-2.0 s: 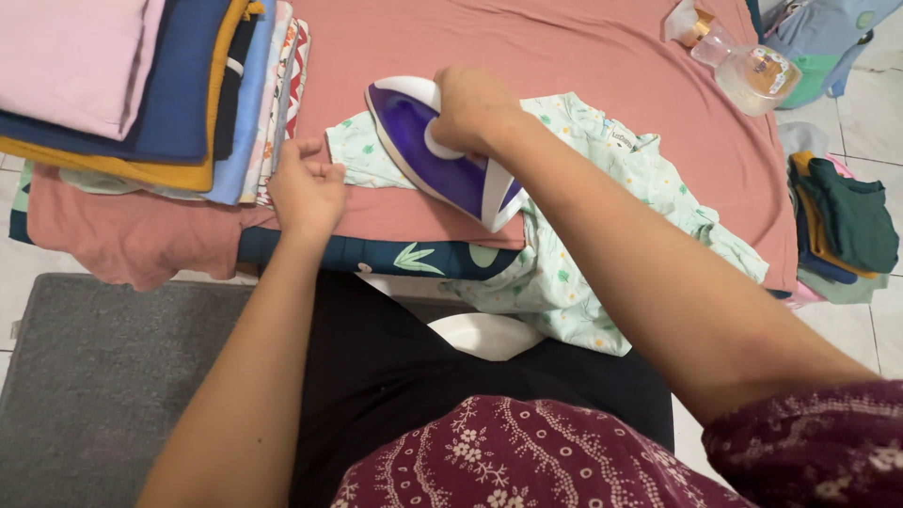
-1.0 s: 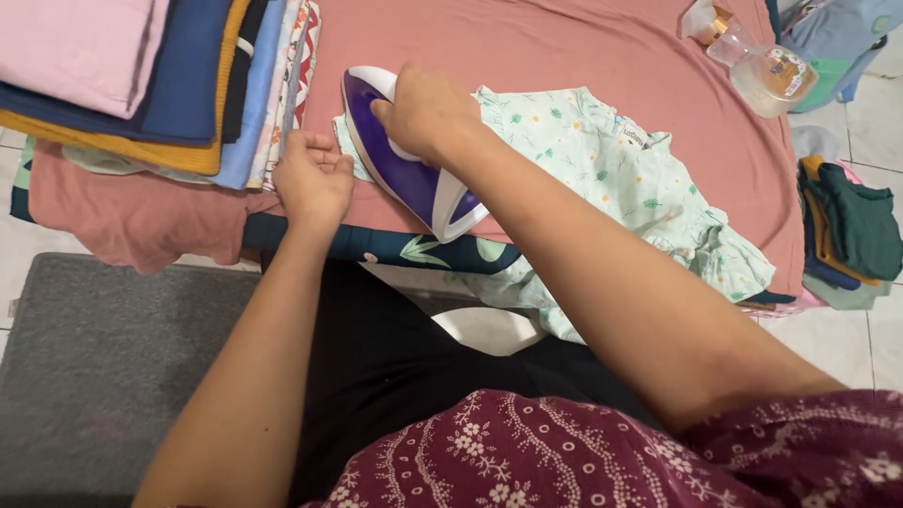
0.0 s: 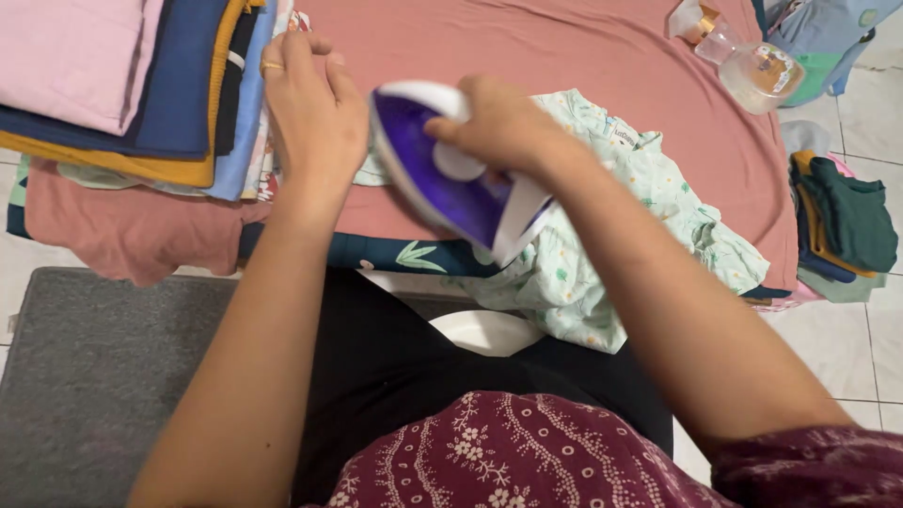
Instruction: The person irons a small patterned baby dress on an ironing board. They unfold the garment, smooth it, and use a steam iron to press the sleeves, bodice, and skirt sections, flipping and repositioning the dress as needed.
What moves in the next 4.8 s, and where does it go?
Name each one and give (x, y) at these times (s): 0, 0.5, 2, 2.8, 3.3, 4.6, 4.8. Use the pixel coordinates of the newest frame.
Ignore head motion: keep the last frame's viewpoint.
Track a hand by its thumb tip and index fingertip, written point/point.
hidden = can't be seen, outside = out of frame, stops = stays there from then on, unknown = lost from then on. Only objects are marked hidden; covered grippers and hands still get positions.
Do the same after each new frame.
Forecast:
purple and white steam iron: (457, 167) (588, 163) (561, 147) (630, 68) (661, 153) (749, 156) (749, 156)
mint green floral baby dress: (571, 240) (571, 240) (571, 240) (543, 202) (501, 191) stops
left hand: (335, 61)/(322, 48) (401, 157)/(388, 112) (405, 138)/(377, 95) (307, 27)/(292, 41) (374, 26)/outside (371, 91)/(360, 67) (358, 75)/(356, 58)
right hand: (432, 128)/(461, 111) (573, 130)/(598, 131) (548, 115)/(583, 103) (620, 29)/(649, 49) (669, 143)/(666, 110) (608, 158)/(631, 135) (601, 162)/(619, 159)

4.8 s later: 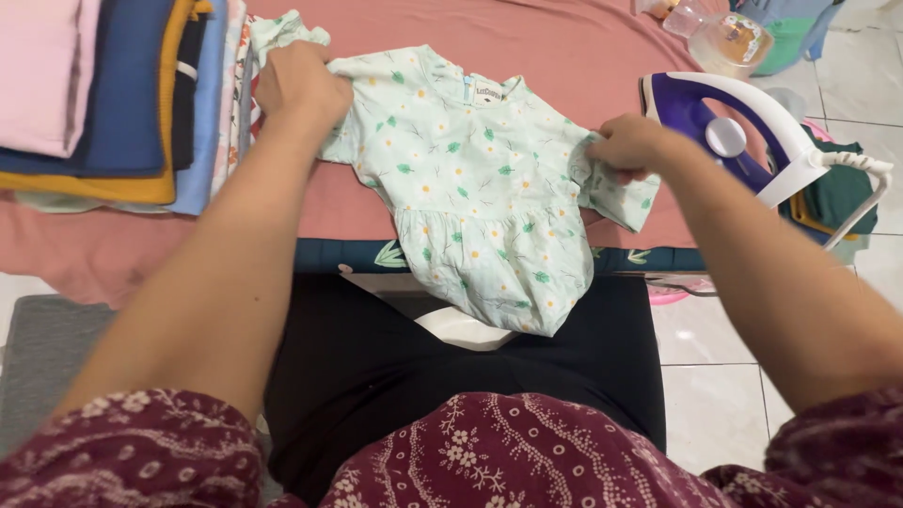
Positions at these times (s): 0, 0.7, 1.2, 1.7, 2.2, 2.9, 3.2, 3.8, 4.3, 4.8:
purple and white steam iron: (728, 140) (728, 140) (728, 140) (728, 140) (728, 140) (771, 105) (614, 146) (557, 100) (542, 125) (502, 95)
mint green floral baby dress: (483, 189) (494, 141) (497, 143) (487, 160) (487, 160) (481, 157) (480, 163) stops
left hand: (330, 85)/(327, 67) (384, 58)/(382, 70) (422, 143)/(403, 157) (362, 166)/(345, 175) (385, 111)/(368, 134) (381, 101)/(374, 109) (381, 105)/(378, 111) (377, 106)/(375, 117) stops
right hand: (588, 154)/(606, 150) (628, 51)/(625, 53) (567, 173)/(577, 182) (610, 187)/(618, 193) (759, 104)/(787, 91) (777, 57)/(796, 83) (610, 92)/(640, 124) (555, 46)/(580, 89) (551, 112)/(554, 97) (523, 71)/(526, 45)

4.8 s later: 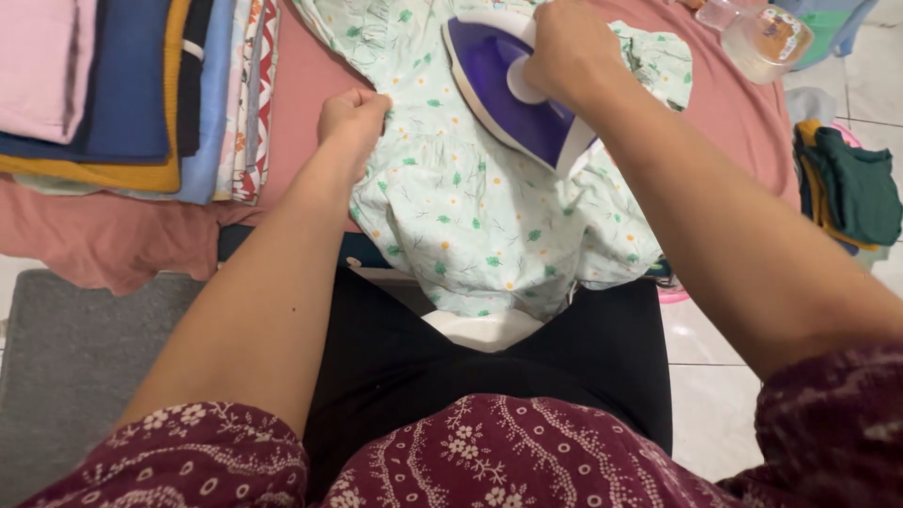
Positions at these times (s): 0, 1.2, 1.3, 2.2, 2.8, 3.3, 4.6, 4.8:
purple and white steam iron: (522, 90) (602, 108) (601, 93) (558, 123) (466, 130) (465, 128) (512, 65) (510, 64)
mint green floral baby dress: (487, 155) (490, 153) (489, 153) (486, 156) (483, 183) (478, 183) (483, 163) (481, 162)
left hand: (387, 101)/(386, 108) (390, 100)/(390, 107) (391, 99)/(390, 106) (384, 102)/(373, 115) (364, 160)/(356, 163) stops
right hand: (542, 65)/(546, 39) (625, 86)/(638, 61) (622, 73)/(640, 49) (569, 109)/(564, 86) (472, 117)/(462, 92) (482, 110)/(466, 82) (527, 44)/(539, 28) (533, 44)/(541, 50)

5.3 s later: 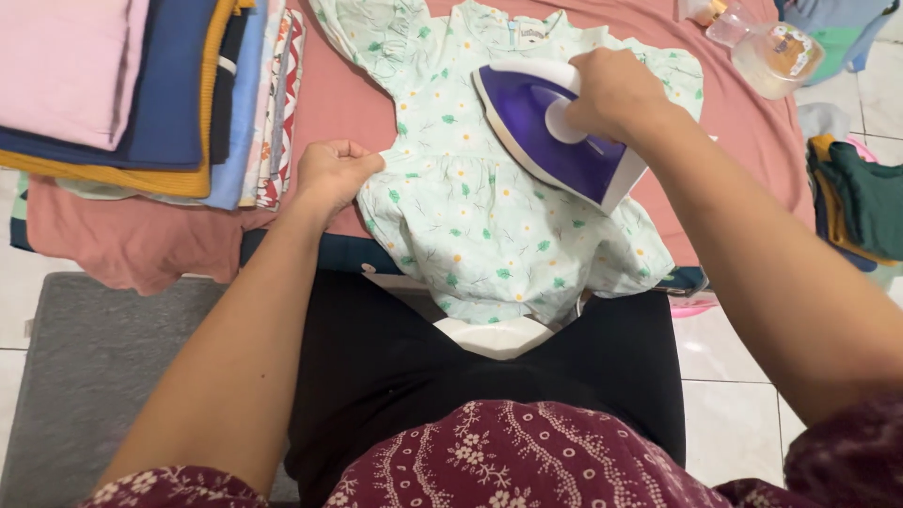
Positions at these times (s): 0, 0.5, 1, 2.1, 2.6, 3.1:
purple and white steam iron: (560, 130) (510, 144) (479, 137) (737, 183) (753, 186) (769, 200)
mint green floral baby dress: (494, 169) (498, 189) (499, 187) (507, 163) (503, 162) (518, 160)
left hand: (380, 165)/(375, 167) (379, 162)/(375, 164) (380, 160)/(375, 162) (379, 162)/(373, 163) (377, 158)/(370, 165) (464, 162)/(480, 167)
right hand: (581, 114)/(569, 89) (513, 127)/(507, 104) (494, 117)/(475, 86) (762, 178)/(752, 144) (769, 180)/(783, 151) (546, 210)/(583, 190)

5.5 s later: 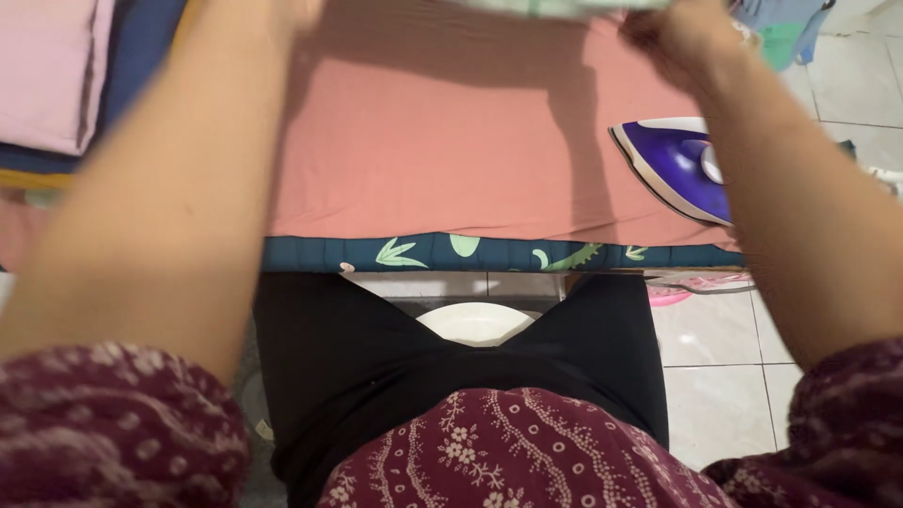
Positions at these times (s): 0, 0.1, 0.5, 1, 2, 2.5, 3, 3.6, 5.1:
purple and white steam iron: (689, 169) (689, 169) (689, 169) (689, 169) (736, 162) (556, 147) (567, 214) (580, 218) (606, 146)
mint green floral baby dress: (529, 6) (465, 31) (452, 73) (450, 87) (451, 90) (437, 84) (446, 89) stops
right hand: (648, 53)/(629, 17) (624, 81)/(606, 49) (613, 99)/(603, 141) (592, 199)/(608, 184) (731, 148)/(753, 126) (555, 110)/(567, 79) (563, 182)/(569, 161) (571, 192)/(587, 173) (586, 109)/(623, 101)

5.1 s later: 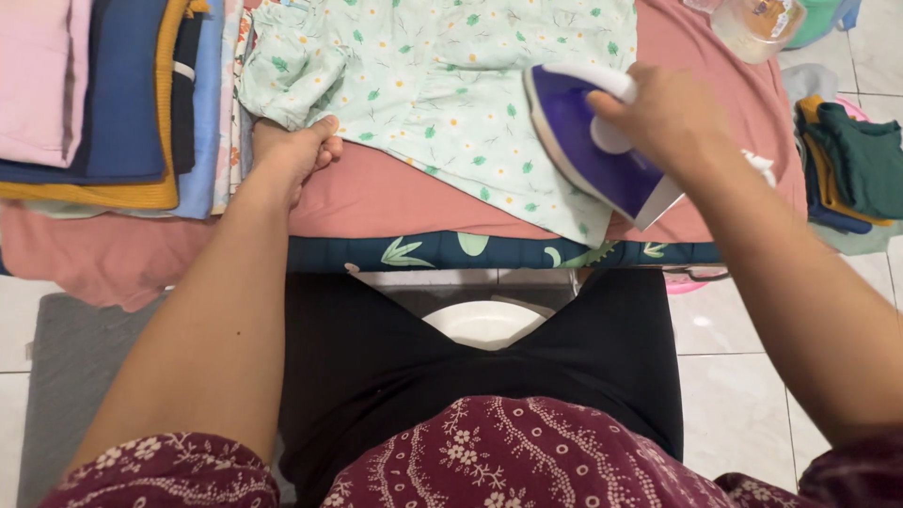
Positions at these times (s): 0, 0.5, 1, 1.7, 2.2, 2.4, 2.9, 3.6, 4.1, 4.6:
purple and white steam iron: (607, 141) (646, 92) (637, 104) (573, 204) (481, 196) (485, 183) (611, 123) (633, 134) (526, 182) (507, 174)
right hand: (593, 102)/(631, 93) (640, 42)/(673, 61) (641, 86)/(659, 91) (589, 194)/(577, 171) (490, 183)/(492, 163) (501, 163)/(499, 137) (627, 103)/(635, 62) (648, 119)/(639, 100) (532, 176)/(533, 155) (525, 153)/(517, 129)

